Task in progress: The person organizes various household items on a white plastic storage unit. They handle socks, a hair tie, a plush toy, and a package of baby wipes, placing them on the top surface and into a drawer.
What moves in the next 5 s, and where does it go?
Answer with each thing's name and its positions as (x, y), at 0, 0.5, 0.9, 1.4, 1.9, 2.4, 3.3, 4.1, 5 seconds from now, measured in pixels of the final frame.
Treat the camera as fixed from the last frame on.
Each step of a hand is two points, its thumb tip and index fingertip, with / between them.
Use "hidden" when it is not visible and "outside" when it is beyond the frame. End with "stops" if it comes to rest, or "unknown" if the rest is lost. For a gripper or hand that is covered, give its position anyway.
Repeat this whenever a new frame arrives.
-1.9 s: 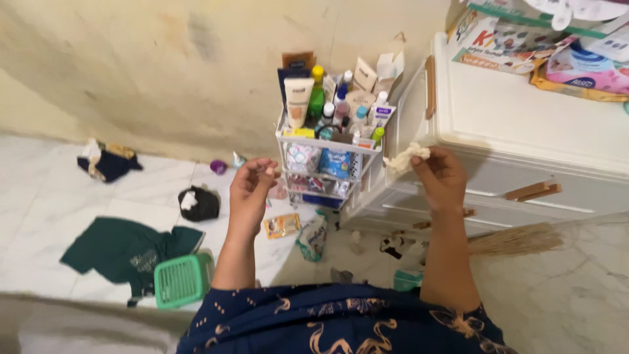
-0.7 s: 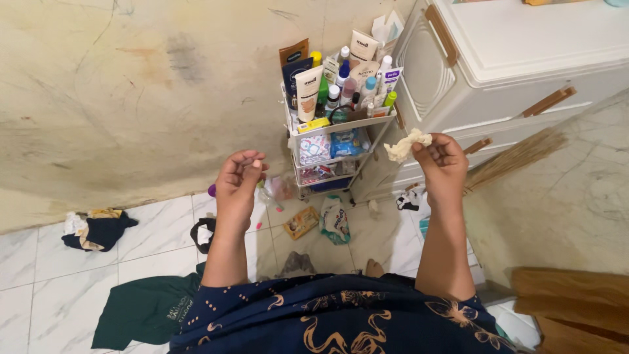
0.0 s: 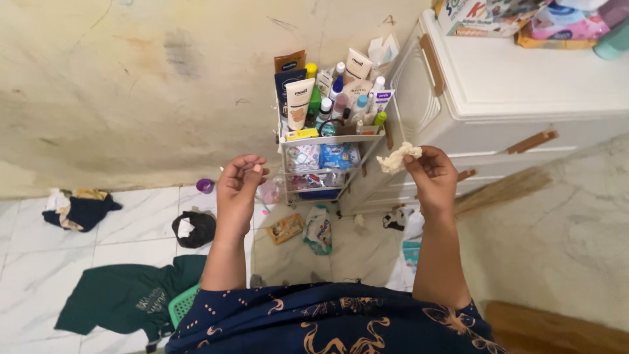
crumpled white tissue: (398, 157) (394, 156) (364, 164) (359, 171) (374, 174) (371, 184) (368, 186) (370, 186) (365, 188)
left hand: (257, 168)/(255, 158) (280, 184)/(278, 176) (292, 182)/(290, 175) (319, 191)/(317, 184) (314, 195)/(310, 189) (314, 194)/(311, 188) (316, 193)/(313, 187) stops
right hand: (408, 158)/(415, 150) (402, 155)/(407, 147) (371, 164)/(375, 157) (365, 174)/(370, 170) (379, 174)/(381, 175) (374, 179)/(374, 178) (357, 184)/(361, 184) (359, 184)/(363, 184) (354, 191)/(356, 188)

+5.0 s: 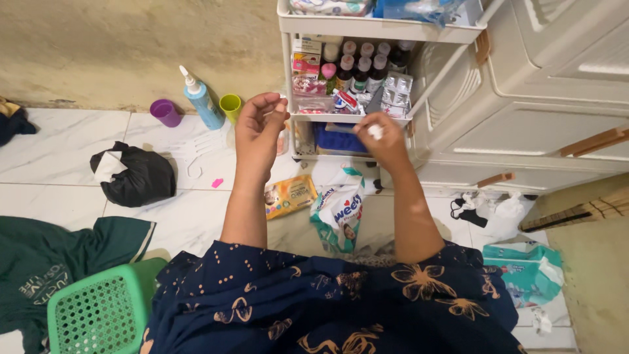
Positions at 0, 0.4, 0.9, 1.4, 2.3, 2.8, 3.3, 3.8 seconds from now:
yellow Paseo baby wipes pack: (290, 196) (290, 196) (290, 196) (293, 191) (351, 129) (332, 99) (315, 94) (300, 96)
teal and white Sweety bag: (339, 209) (339, 209) (346, 210) (348, 206) (351, 212) (347, 211) (362, 196) (326, 178)
left hand: (282, 107)/(278, 96) (282, 101)/(278, 91) (282, 160)/(276, 162) (288, 212)/(280, 218) (327, 149)/(317, 116) (307, 126)/(305, 113) (296, 121)/(293, 106) (283, 117)/(279, 107)
right hand: (356, 134)/(361, 130) (352, 209)/(340, 194) (351, 191)/(345, 189) (346, 190)/(338, 185) (349, 153)/(347, 143) (363, 204)/(352, 189) (370, 186)/(369, 182) (359, 167)/(349, 154)

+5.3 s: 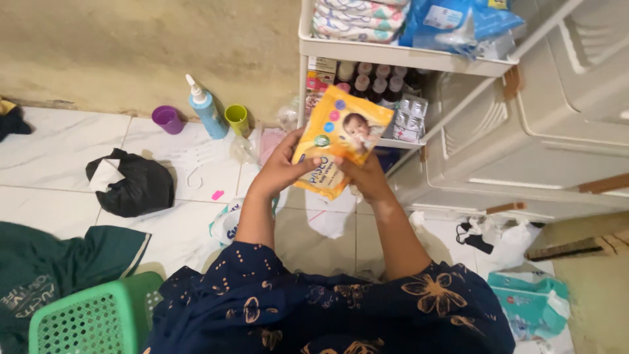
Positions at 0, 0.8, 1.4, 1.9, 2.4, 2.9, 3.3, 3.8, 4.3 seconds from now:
yellow Paseo baby wipes pack: (339, 141) (317, 154) (392, 125) (355, 149) (324, 169) hidden hidden hidden hidden
left hand: (318, 163)/(316, 136) (304, 169)/(307, 146) (290, 154)/(289, 129) (281, 140)/(291, 130) (222, 146)/(255, 100) unknown
right hand: (338, 158)/(339, 141) (320, 173)/(316, 154) (381, 147)/(392, 122) (344, 157)/(359, 131) (343, 215)/(357, 196) (459, 113)/(501, 84) unknown

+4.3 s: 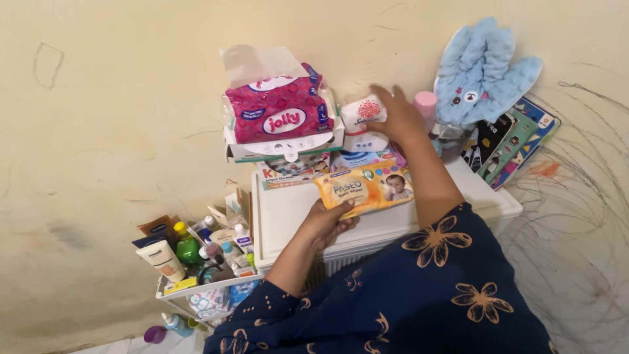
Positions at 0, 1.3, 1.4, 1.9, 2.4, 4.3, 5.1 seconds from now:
yellow Paseo baby wipes pack: (366, 189) (365, 156) (364, 154) (364, 150) (359, 152) (363, 147) (363, 147)
white Selection cotton pad pack: (364, 120) (369, 118) (365, 115) (361, 108) (357, 108) hidden (365, 120)
pink Jolly tissue pack: (278, 109) (278, 109) (278, 109) (278, 109) (278, 109) (285, 134) (364, 232)
left hand: (351, 201)/(350, 199) (361, 167)/(337, 156) (360, 166)/(338, 154) (361, 166)/(341, 145) (353, 166)/(338, 147) (213, 291)/(215, 263) (327, 241)/(329, 219)
right hand: (368, 127)/(375, 85) (379, 118)/(381, 95) (374, 114)/(378, 88) (362, 112)/(375, 75) (355, 110)/(369, 79) (364, 118)/(367, 123) (354, 260)/(365, 219)

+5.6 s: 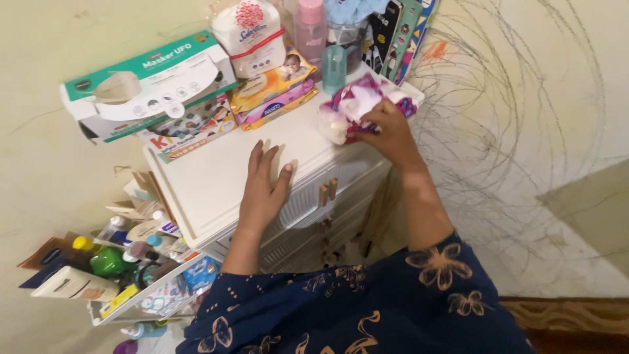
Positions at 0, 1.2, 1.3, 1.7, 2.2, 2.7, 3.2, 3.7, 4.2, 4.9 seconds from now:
crumpled white tissue: hidden (408, 102) (402, 102) (429, 154) hidden hidden hidden hidden hidden hidden
pink Jolly tissue pack: (364, 108) (362, 85) (356, 91) (341, 120) stops
straw stick broom: (381, 206) (381, 206) (381, 206) (381, 206) (381, 206) (381, 206) (371, 215) (397, 243) (398, 332) (476, 183)
left hand: (288, 166)/(274, 148) (283, 157)/(277, 145) (284, 158)/(277, 146) (279, 160)/(273, 147) (346, 209)/(349, 190) (363, 222)/(365, 218) (336, 244)/(337, 235) (342, 271)/(338, 250) (380, 262)/(380, 254) (416, 211)/(408, 155)
right hand: (352, 139)/(360, 121) (395, 100)/(406, 82) (391, 99)/(395, 82) (414, 147)/(416, 149) (380, 188)/(383, 187) (366, 202)/(376, 197) (381, 221)/(384, 219) (412, 218)/(418, 213) (494, 233)/(497, 225) (416, 203)/(412, 193)

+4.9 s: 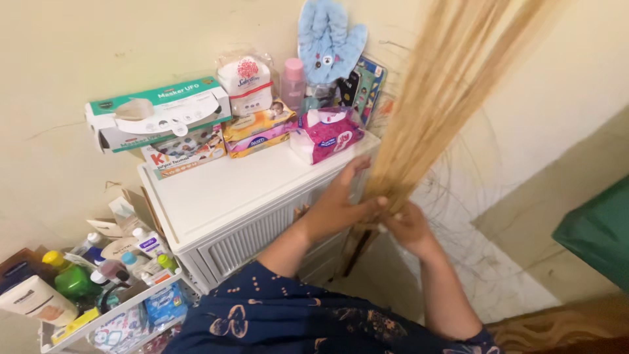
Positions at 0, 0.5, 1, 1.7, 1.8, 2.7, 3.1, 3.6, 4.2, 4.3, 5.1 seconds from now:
crumpled white tissue: hidden hidden outside (288, 4) (284, 15) (331, 35) (354, 44) (350, 51) stops
straw stick broom: (411, 152) (439, 54) outside outside (269, 1) (320, 20) (346, 29) (342, 29) (336, 28) stops
left hand: (378, 201)/(368, 160) (332, 158)/(325, 135) (330, 165)/(316, 144) (324, 157)/(314, 137) (322, 155)/(315, 133) (329, 151)/(314, 124) (329, 146)/(315, 125) (323, 155)/(309, 152) (324, 148)/(312, 139) stops
right hand: (381, 212)/(377, 204) (436, 78)/(448, 73) outside outside outside unknown

